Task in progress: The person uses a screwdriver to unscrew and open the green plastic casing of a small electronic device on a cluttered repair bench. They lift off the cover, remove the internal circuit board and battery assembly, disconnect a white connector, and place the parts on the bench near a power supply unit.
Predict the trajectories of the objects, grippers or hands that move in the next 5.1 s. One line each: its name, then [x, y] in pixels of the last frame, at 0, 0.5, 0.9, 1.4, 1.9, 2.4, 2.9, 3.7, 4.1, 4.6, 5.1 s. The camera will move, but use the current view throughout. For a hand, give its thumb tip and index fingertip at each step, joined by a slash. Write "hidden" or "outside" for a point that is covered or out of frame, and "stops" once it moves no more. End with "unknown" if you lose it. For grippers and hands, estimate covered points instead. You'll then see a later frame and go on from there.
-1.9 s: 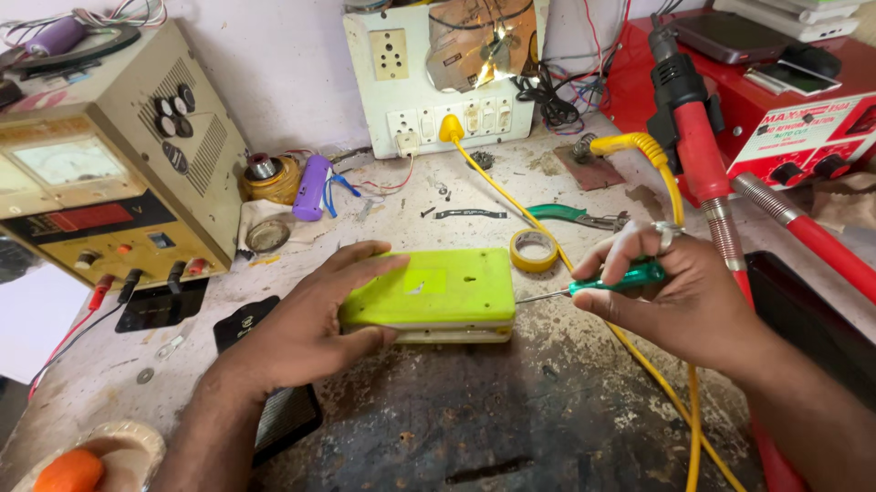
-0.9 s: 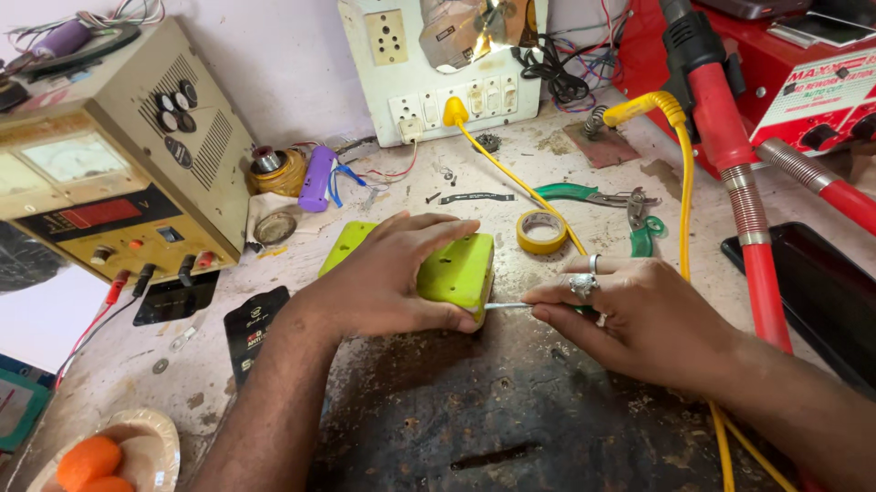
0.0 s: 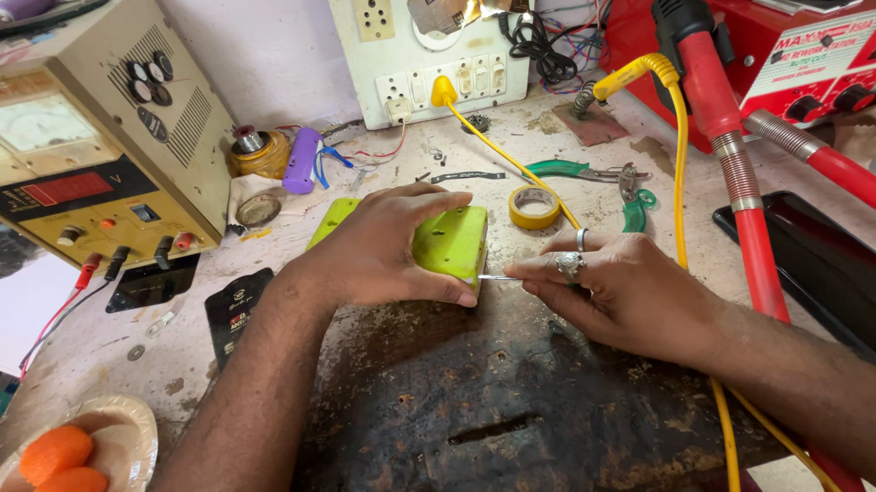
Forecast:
green-handled screwdriver: [509, 279] [499, 281] [497, 282] [498, 278] [504, 268] [503, 258] [508, 256] [547, 267] [575, 256] [572, 275] hidden
lime green plastic cover: [430, 243] [429, 241] [428, 240] [427, 239] [425, 240] [419, 236] [405, 236] [437, 236] [413, 247] [438, 239] [437, 236]
green and white device body: [478, 273] [476, 275] [477, 272] [477, 270] [473, 274] [465, 287] [435, 298] [448, 298] [416, 298] stops
left hand: [470, 308]/[464, 193] [467, 310]/[461, 196] [468, 311]/[462, 196] [467, 310]/[461, 196] [459, 309]/[463, 205] [445, 316]/[412, 186] [404, 314]/[433, 198] [455, 273]/[408, 176] [402, 305]/[404, 190] [482, 301]/[435, 198] [472, 297]/[428, 201]
right hand: [538, 292]/[510, 268] [538, 298]/[505, 273] [536, 299]/[503, 276] [537, 294]/[504, 271] [539, 281]/[530, 267] [539, 273]/[522, 259] [544, 274]/[551, 271] [539, 280]/[516, 255] [543, 263]/[521, 239] [535, 274]/[506, 253] [535, 273]/[528, 266]

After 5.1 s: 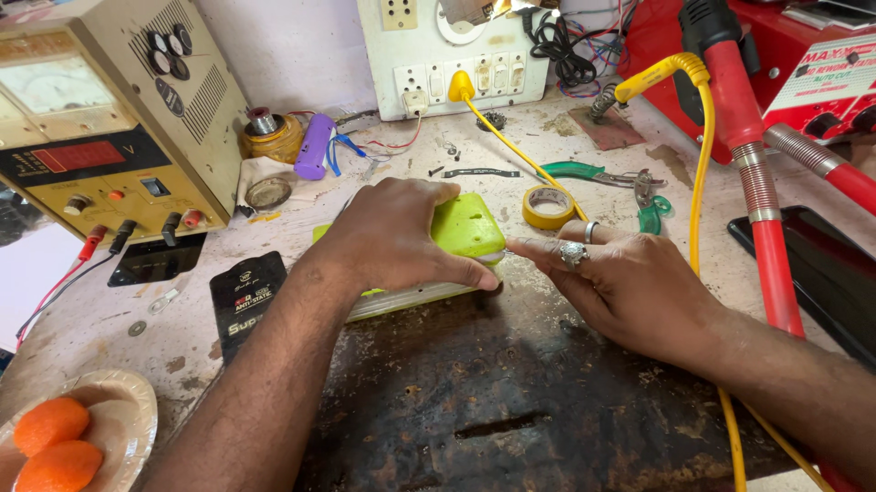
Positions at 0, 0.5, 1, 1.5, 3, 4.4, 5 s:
lime green plastic cover: [449, 230] [437, 216] [435, 216] [434, 219] [439, 228] [446, 196] [463, 193]
green and white device body: [418, 295] [449, 264] [443, 269] [445, 269] [440, 279] [468, 250] [470, 236]
left hand: [483, 294]/[442, 194] [427, 278]/[394, 236] [418, 282]/[401, 241] [420, 285]/[405, 240] [390, 321]/[405, 182] [445, 246]/[421, 144] [479, 269]/[427, 148]
right hand: [549, 275]/[541, 267] [530, 258]/[511, 246] [488, 256]/[458, 239] [505, 249]/[458, 227] [501, 273]/[471, 250] [501, 222]/[542, 223] [487, 251]/[480, 185]

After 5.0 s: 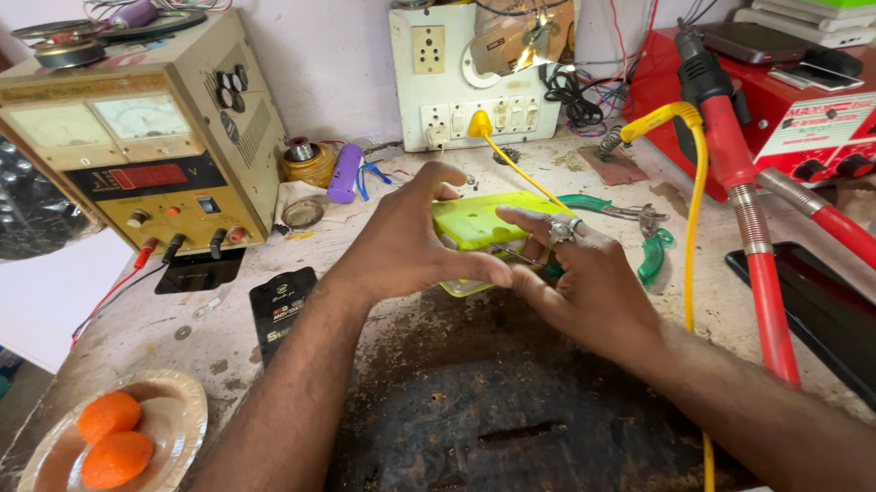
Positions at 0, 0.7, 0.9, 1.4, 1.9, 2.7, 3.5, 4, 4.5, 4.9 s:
green-handled screwdriver: [550, 271] [592, 231] [574, 240] [593, 227] [590, 242] [611, 243] [595, 233] [607, 232] [608, 241] [572, 254]
lime green plastic cover: [490, 219] [508, 172] [513, 187] [530, 203] [526, 215] [520, 203] [497, 211] [495, 265] [477, 233] [477, 238]
green and white device body: [495, 257] [500, 227] [505, 226] [527, 238] [522, 248] [507, 240] [507, 253] [529, 276] [519, 227] [516, 217]
left hand: [505, 286]/[457, 177] [556, 224]/[472, 130] [563, 218]/[472, 132] [529, 273]/[509, 188] [506, 266]/[519, 191] [481, 266]/[472, 176] [499, 271]/[505, 175] [480, 321]/[521, 183] [490, 277]/[491, 183] [491, 273]/[487, 183]
right hand: [511, 271]/[506, 212] [549, 236]/[551, 194] [523, 261]/[548, 196] [528, 262]/[546, 186] [525, 280]/[538, 195] [536, 273]/[552, 192] [552, 233]/[544, 208] [544, 252]/[558, 197] [569, 223]/[571, 209] [540, 249]/[531, 217]

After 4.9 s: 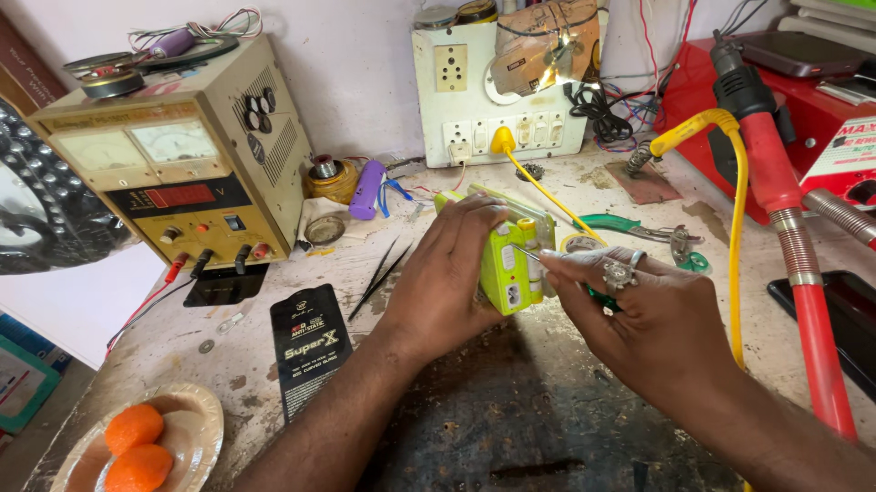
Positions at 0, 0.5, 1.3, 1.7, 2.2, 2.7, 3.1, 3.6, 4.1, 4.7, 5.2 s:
green-handled screwdriver: [591, 290] [538, 256] [531, 254] [590, 282] [512, 260] [520, 266] [538, 256] [560, 243] [581, 231] [586, 309] [575, 312]
lime green plastic cover: [491, 267] [502, 268] [505, 264] [492, 263] [473, 255] [493, 256] [438, 219] [432, 231] [419, 219] [488, 312] [489, 314]
green and white device body: [532, 246] [534, 236] [531, 230] [524, 239] [505, 228] [520, 229] [515, 228] [517, 227] [515, 225] [529, 317] [527, 353]
left hand: [507, 303]/[502, 210] [514, 304]/[511, 214] [520, 289]/[504, 217] [508, 297]/[495, 213] [502, 285]/[471, 196] [509, 288]/[493, 206] [494, 284]/[503, 223] [497, 283]/[512, 229] [491, 296]/[492, 213] [483, 339]/[528, 263] [508, 401]/[520, 256]
right hand: [556, 283]/[547, 249] [562, 283]/[557, 259] [558, 282]/[578, 288] [564, 285]/[548, 262] [538, 287]/[541, 286] [551, 305]/[549, 291] [552, 299]/[561, 304] [548, 305]/[558, 318] [567, 245]/[579, 239] [547, 257]/[532, 278] [543, 270]/[531, 303]

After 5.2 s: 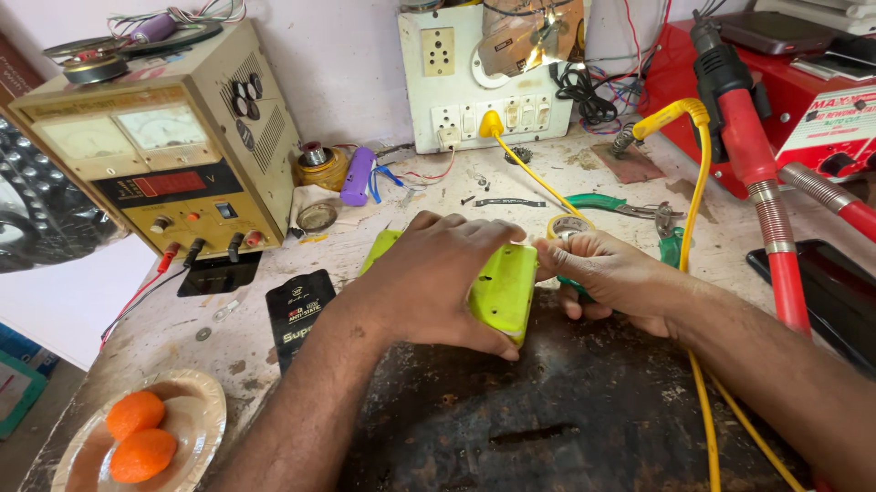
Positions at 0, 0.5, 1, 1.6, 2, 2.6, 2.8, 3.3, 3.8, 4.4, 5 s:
green-handled screwdriver: [569, 282] [563, 267] [579, 247] [534, 308] [546, 281] [542, 274] [544, 275] [550, 279] [517, 309] [556, 291] [553, 278]
lime green plastic cover: [490, 283] [469, 279] [496, 257] [484, 249] [487, 227] [500, 224] [498, 221] [504, 227] [532, 236] [528, 231] [537, 224]
green and white device body: [527, 317] [478, 335] [494, 311] [473, 301] [486, 276] [489, 278] [488, 274] [494, 283] [481, 304] [503, 292] [505, 293]
left hand: [511, 361]/[517, 228] [440, 355]/[435, 214] [486, 318]/[451, 249] [426, 323]/[427, 224] [455, 297]/[430, 227] [471, 282]/[441, 226] [470, 276]/[438, 220] [471, 292]/[446, 217] [479, 278]/[478, 224] [478, 295]/[465, 211] [489, 291]/[475, 207]
right hand: [538, 243]/[527, 276] [528, 329]/[515, 236] [547, 305]/[529, 199] [508, 308]/[496, 295] [519, 286]/[505, 261] [515, 276]/[509, 278] [513, 276]/[510, 273] [522, 287]/[508, 271] [490, 317]/[478, 296] [521, 291]/[505, 273] [517, 279]/[514, 268]

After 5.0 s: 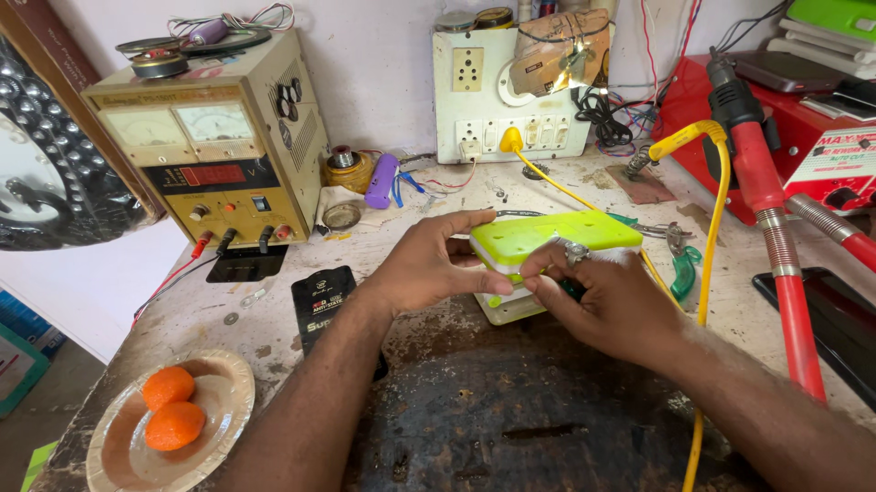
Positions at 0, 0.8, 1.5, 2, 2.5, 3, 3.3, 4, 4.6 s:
green-handled screwdriver: [567, 284] [584, 285] [539, 201] [541, 195] [538, 111] [451, 80] [483, 144] [537, 157] [597, 176]
lime green plastic cover: [554, 234] [542, 232] [536, 233] [536, 228] [529, 149] [427, 116] [412, 115] [383, 196] [374, 218]
green and white device body: [520, 297] [537, 290] [551, 283] [550, 277] [545, 254] stops
left hand: [506, 293]/[495, 214] [518, 277]/[484, 192] [514, 290]/[469, 194] [506, 275]/[470, 196] [508, 285]/[477, 208] [499, 258]/[453, 210] [438, 198]/[366, 152] [401, 236]/[325, 198] [411, 263]/[328, 229]
right hand: [533, 283]/[530, 273] [556, 294]/[570, 292] [532, 283]/[502, 204] [526, 274]/[504, 196] [491, 179]/[488, 91] [396, 121]/[413, 22] [434, 109]/[450, 45] [521, 140]/[515, 105] [594, 194]/[583, 177]

